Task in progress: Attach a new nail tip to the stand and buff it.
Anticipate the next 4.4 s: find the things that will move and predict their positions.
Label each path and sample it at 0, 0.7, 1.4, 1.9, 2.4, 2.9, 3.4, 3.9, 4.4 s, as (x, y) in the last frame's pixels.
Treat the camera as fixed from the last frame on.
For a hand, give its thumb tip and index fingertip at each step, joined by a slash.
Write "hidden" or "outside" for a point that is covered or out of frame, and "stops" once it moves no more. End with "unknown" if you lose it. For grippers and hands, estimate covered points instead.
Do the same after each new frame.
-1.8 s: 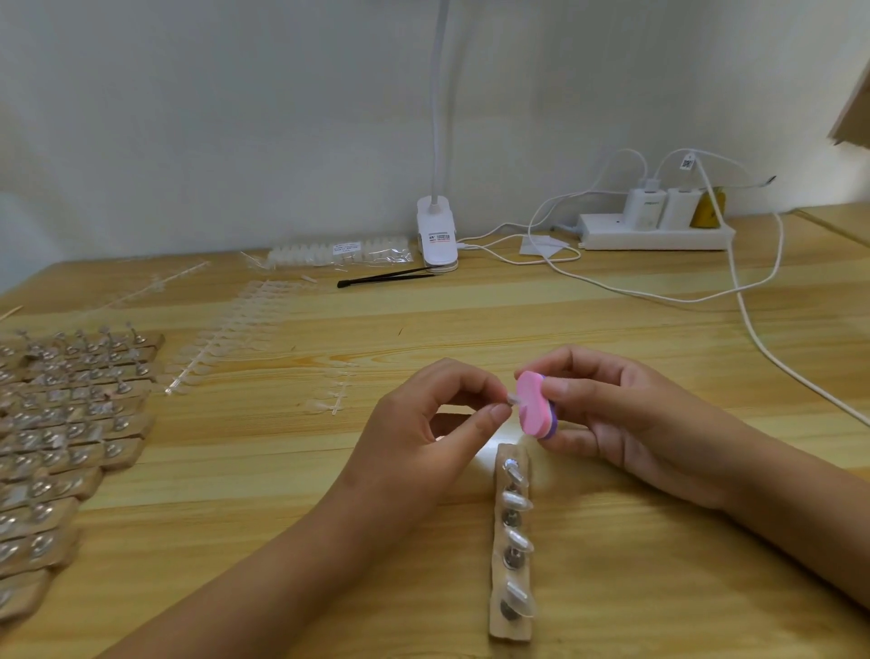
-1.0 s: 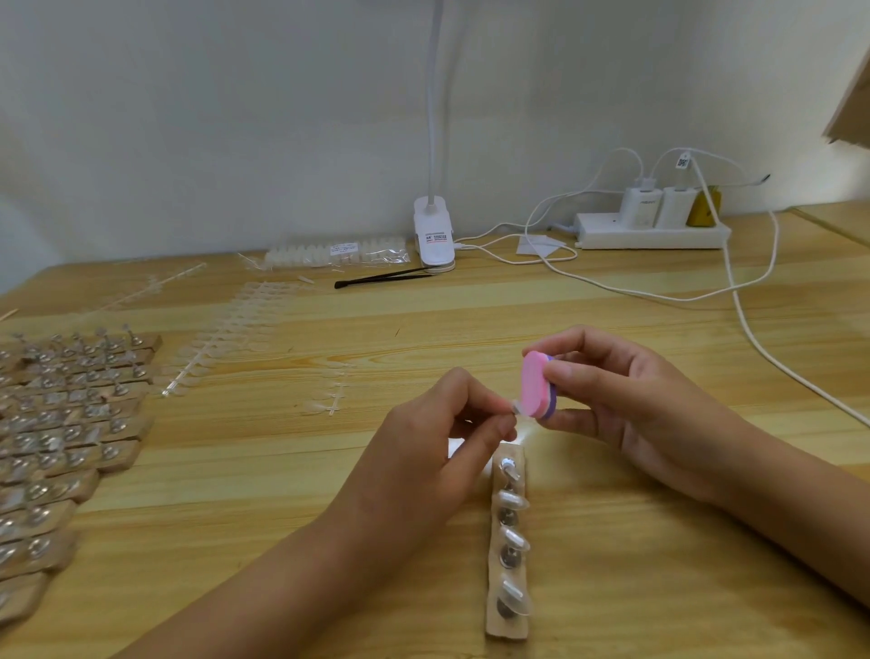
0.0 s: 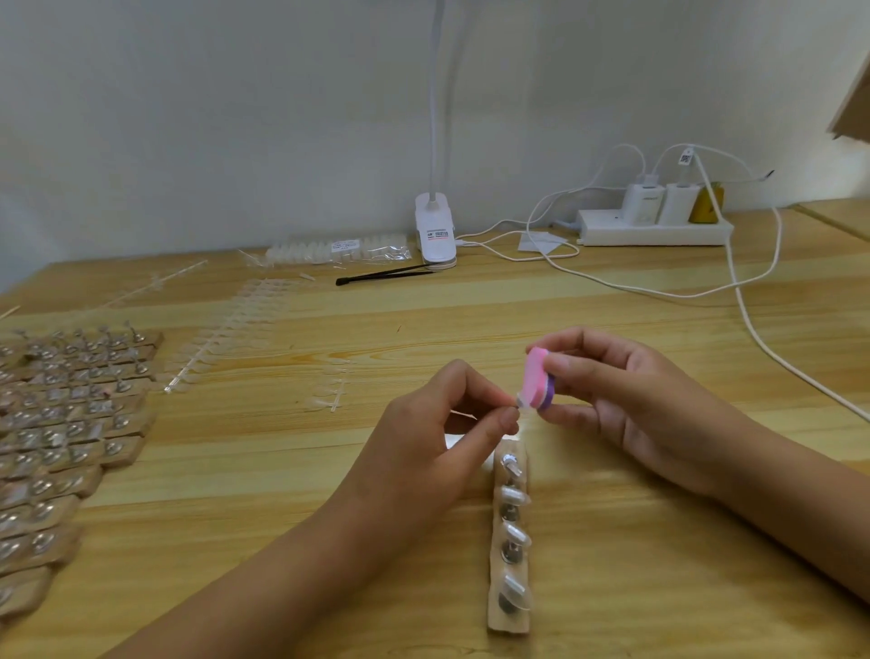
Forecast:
pink and purple nail buffer: (537, 379) (536, 361) (553, 354) (529, 393) (544, 406) (552, 355) (533, 388) (533, 390) (558, 344)
left hand: (513, 413)/(514, 412) (508, 406)/(514, 403) (509, 406)/(513, 406) (508, 406)/(509, 407) (511, 410)/(515, 410) (517, 415)/(516, 414) (515, 414)/(507, 408) (511, 415)/(505, 414) (515, 430)/(506, 418)
right hand: (551, 367)/(527, 351) (538, 355)/(531, 341) (565, 340)/(553, 327) (532, 382)/(518, 369) (544, 380)/(524, 367) (567, 342)/(545, 331) (550, 375)/(525, 360) (543, 382)/(525, 363) (579, 335)/(540, 307)

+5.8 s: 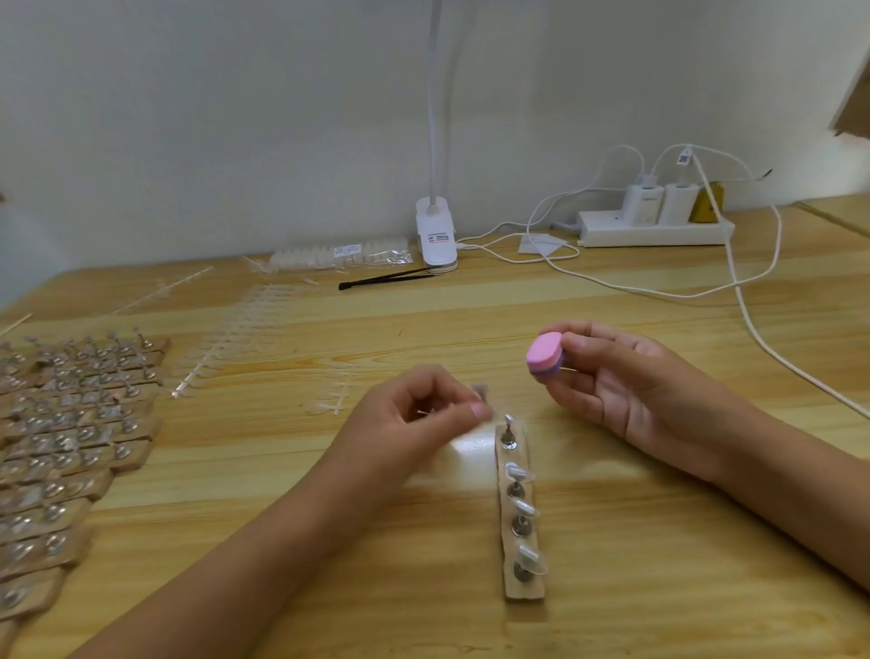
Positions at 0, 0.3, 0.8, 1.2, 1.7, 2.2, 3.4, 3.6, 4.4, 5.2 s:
pink and purple nail buffer: (545, 355) (546, 380) (534, 393) (533, 422) (545, 360) (526, 411) (515, 396) (529, 387) (579, 338) (538, 360)
clear nail tip on metal stand: (480, 395) (481, 374) (509, 402) (506, 401) (513, 401) (493, 382) stops
left hand: (489, 413)/(478, 421) (480, 395)/(490, 380) (507, 417)/(506, 414) (503, 415)/(504, 414) (510, 414)/(513, 409) (493, 399)/(491, 400) (497, 399)/(506, 397) (494, 399)/(501, 396) (493, 396)/(505, 391) (497, 402)/(498, 407)
right hand: (562, 342)/(536, 334) (562, 358)/(536, 352) (549, 373)/(524, 366) (539, 393)/(523, 385) (562, 342)/(545, 335) (533, 396)/(499, 382) (522, 390)/(504, 360) (531, 387)/(513, 360) (565, 363)/(604, 324) (537, 380)/(527, 337)

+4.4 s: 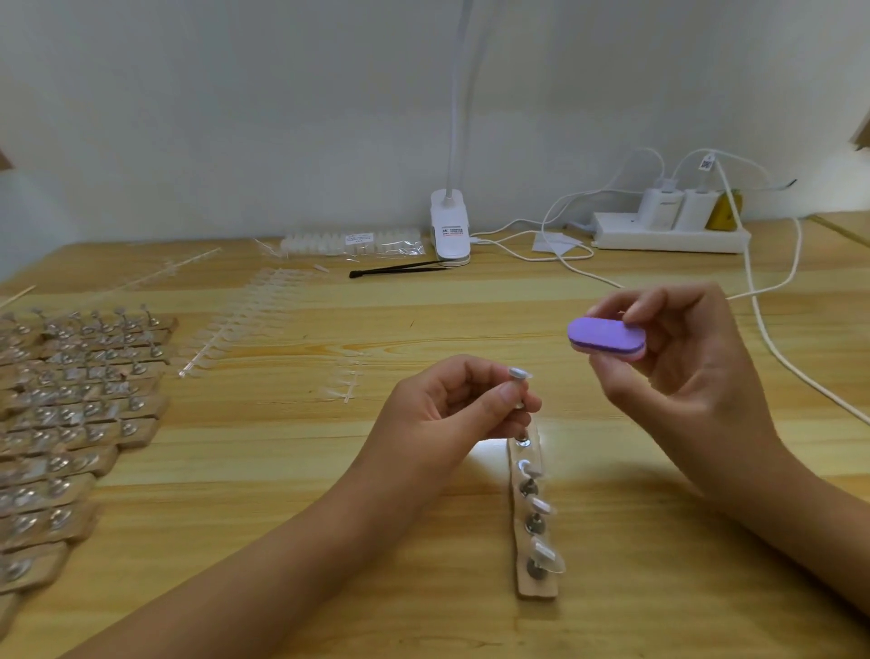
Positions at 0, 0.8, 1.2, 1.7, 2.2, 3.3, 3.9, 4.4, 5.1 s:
pink and purple nail buffer: (606, 337) (564, 357) (547, 376) (554, 369) (566, 372) (552, 381) (577, 364) (543, 413) (553, 400)
clear nail tip on metal stand: (519, 376) (516, 375) (514, 381) (518, 384) (527, 389) (520, 385) (533, 393) stops
left hand: (515, 391)/(525, 387) (519, 397)/(520, 403) (523, 399)/(524, 403) (526, 404)/(529, 409) (527, 403)/(538, 406) (529, 402)/(531, 405) stops
right hand: (591, 361)/(633, 324) (561, 377)/(555, 333) (552, 387)/(543, 358) (558, 390)/(549, 355) (564, 400)/(572, 349) (550, 397)/(543, 364) (565, 384)/(564, 349) (545, 417)/(536, 389) (551, 409)/(539, 390)

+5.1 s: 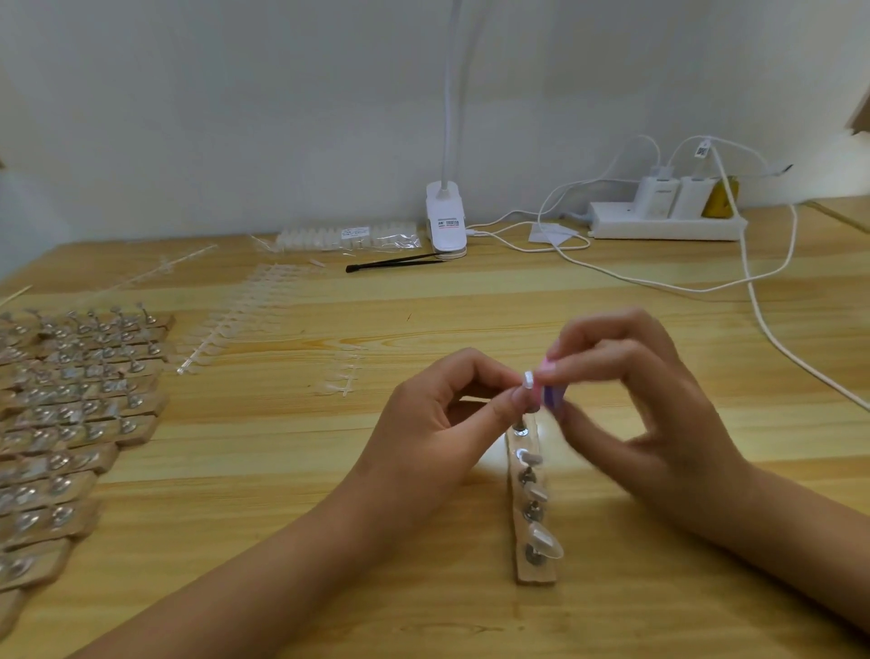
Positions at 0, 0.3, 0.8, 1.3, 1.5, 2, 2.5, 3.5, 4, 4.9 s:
pink and purple nail buffer: (549, 389) (538, 407) (522, 420) (529, 405) (545, 378) (554, 363) (549, 400) (551, 427) (557, 404) (560, 388)
clear nail tip on metal stand: (529, 380) (530, 383) (529, 372) (517, 376) (514, 376) (517, 376) (532, 389) (537, 399) (539, 398) (514, 359)
left hand: (531, 392)/(533, 396) (545, 398)/(539, 399) (550, 420)/(519, 395) (528, 403)/(520, 397) (527, 397)/(518, 395) (523, 390)/(518, 392) (530, 402)/(533, 399) (537, 412)/(540, 411) (542, 411)/(540, 410) (505, 382)/(519, 368)
right hand: (547, 397)/(534, 379) (542, 402)/(529, 374) (530, 400)/(518, 377) (535, 401)/(519, 374) (541, 389)/(530, 359) (545, 378)/(541, 346) (543, 410)/(541, 382) (547, 421)/(546, 394) (550, 410)/(553, 375) (559, 394)/(556, 359)

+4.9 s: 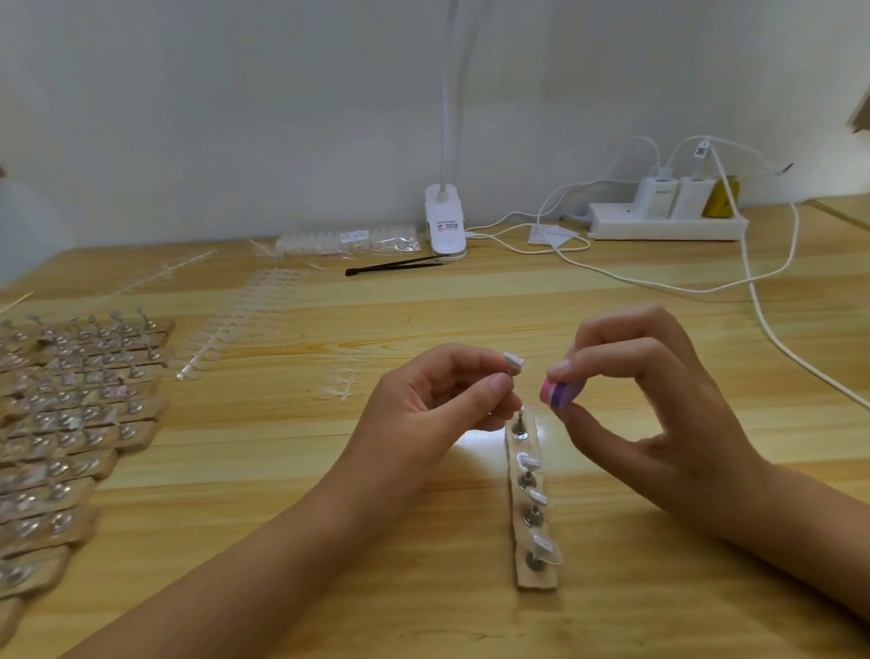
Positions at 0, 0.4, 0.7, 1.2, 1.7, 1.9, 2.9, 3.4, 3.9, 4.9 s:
pink and purple nail buffer: (559, 391) (559, 377) (557, 379) (552, 389) (550, 388) (530, 417) (533, 414) (538, 402) (569, 364) (552, 375)
clear nail tip on metal stand: (513, 363) (521, 378) (527, 390) (526, 391) (527, 389) (531, 383) (526, 387) (522, 391) (525, 387) (520, 383)
left hand: (504, 385)/(518, 372) (529, 394)/(526, 396) (529, 412)/(531, 409) (531, 411)/(536, 405) (536, 412)/(533, 402) (541, 409)/(529, 402) (538, 411)/(532, 406) (533, 410)/(529, 404) (527, 402)/(538, 391) (514, 400)/(543, 387)
right hand: (558, 398)/(555, 362) (560, 387)/(552, 352) (558, 388)/(550, 360) (552, 398)/(540, 367) (554, 404)/(539, 368) (535, 428)/(528, 397) (539, 422)/(531, 393) (548, 415)/(538, 387) (569, 388)/(567, 348) (554, 389)/(547, 356)

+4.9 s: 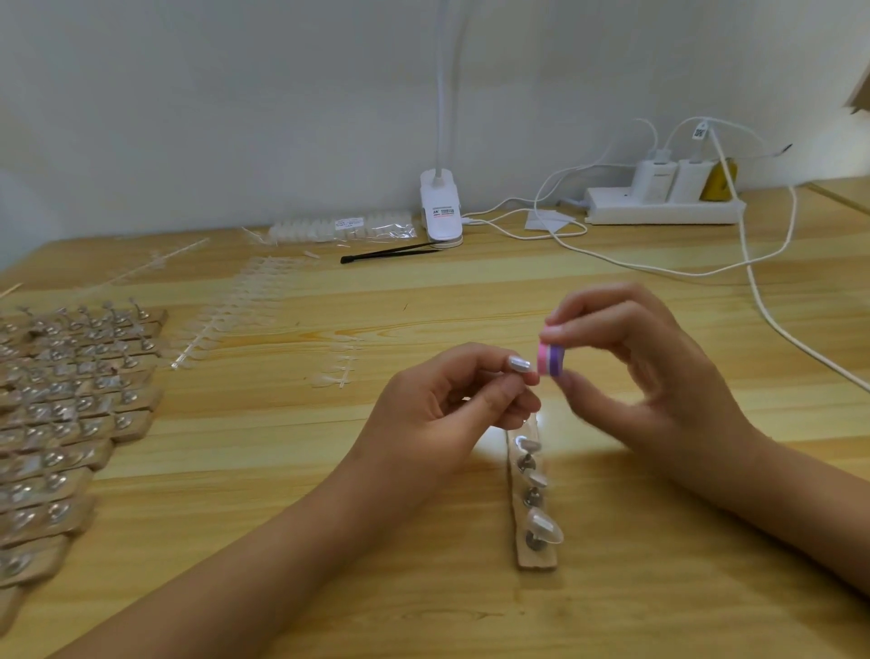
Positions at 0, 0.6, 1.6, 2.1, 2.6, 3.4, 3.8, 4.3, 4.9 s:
pink and purple nail buffer: (551, 357) (557, 347) (553, 342) (557, 327) (561, 322) (556, 329) (563, 326) (544, 372) (542, 369)
clear nail tip on metal stand: (519, 365) (517, 362) (518, 360) (499, 352) (542, 427) (524, 418) stops
clear nail tip on metal stand: (527, 448) (527, 448) (527, 448) (527, 448) (527, 448) (535, 436) (485, 356) (519, 367) (513, 362)
left hand: (513, 383)/(542, 369) (513, 381)/(536, 374) (513, 379)/(536, 374) (503, 375)/(513, 368) (525, 435)/(544, 425) (536, 453)/(525, 450) (486, 377)/(498, 383) (522, 384)/(531, 374) (514, 380)/(513, 387)
right hand: (553, 372)/(546, 338) (559, 367)/(550, 332) (553, 363)/(553, 326) (563, 352)/(555, 315) (568, 339)/(556, 307) (562, 345)/(546, 317) (567, 339)/(555, 311) (553, 380)/(536, 354) (546, 386)/(529, 361)

